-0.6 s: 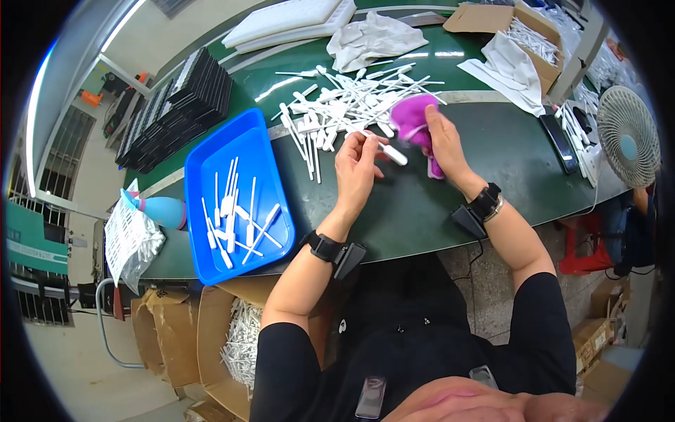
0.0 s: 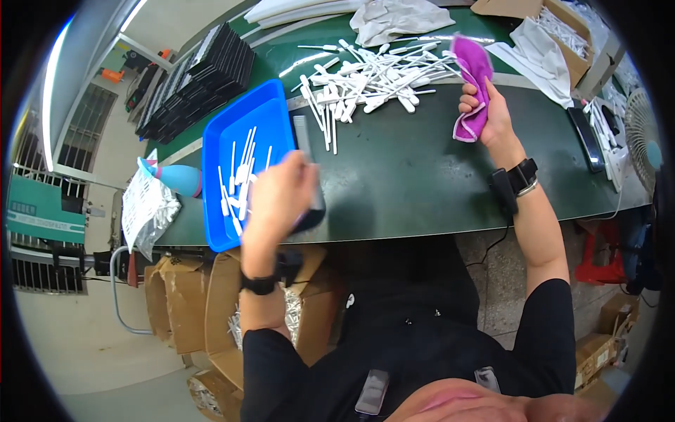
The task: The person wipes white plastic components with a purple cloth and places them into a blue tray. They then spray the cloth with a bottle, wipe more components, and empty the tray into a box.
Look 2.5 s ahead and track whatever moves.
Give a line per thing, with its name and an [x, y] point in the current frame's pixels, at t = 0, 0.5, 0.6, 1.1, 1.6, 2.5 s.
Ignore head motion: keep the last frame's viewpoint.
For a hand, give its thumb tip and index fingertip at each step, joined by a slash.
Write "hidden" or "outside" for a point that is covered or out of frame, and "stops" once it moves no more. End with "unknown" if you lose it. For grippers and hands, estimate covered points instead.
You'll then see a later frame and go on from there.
purple cloth: [472, 87] [469, 89] [464, 89] [452, 93] [467, 91] [459, 112]
white plastic component: hidden hidden hidden [391, 112] [390, 103] [434, 141]
left hand: [317, 169]/[307, 172] [374, 109]/[366, 111] [371, 105]/[363, 106] [385, 123]/[393, 120] [381, 118]/[391, 117] [428, 147]/[425, 150]
right hand: [480, 77]/[469, 79] [480, 75]/[466, 78] [474, 75]/[461, 77] [469, 78]/[452, 80] [479, 77]/[460, 77] [464, 85]/[453, 91]

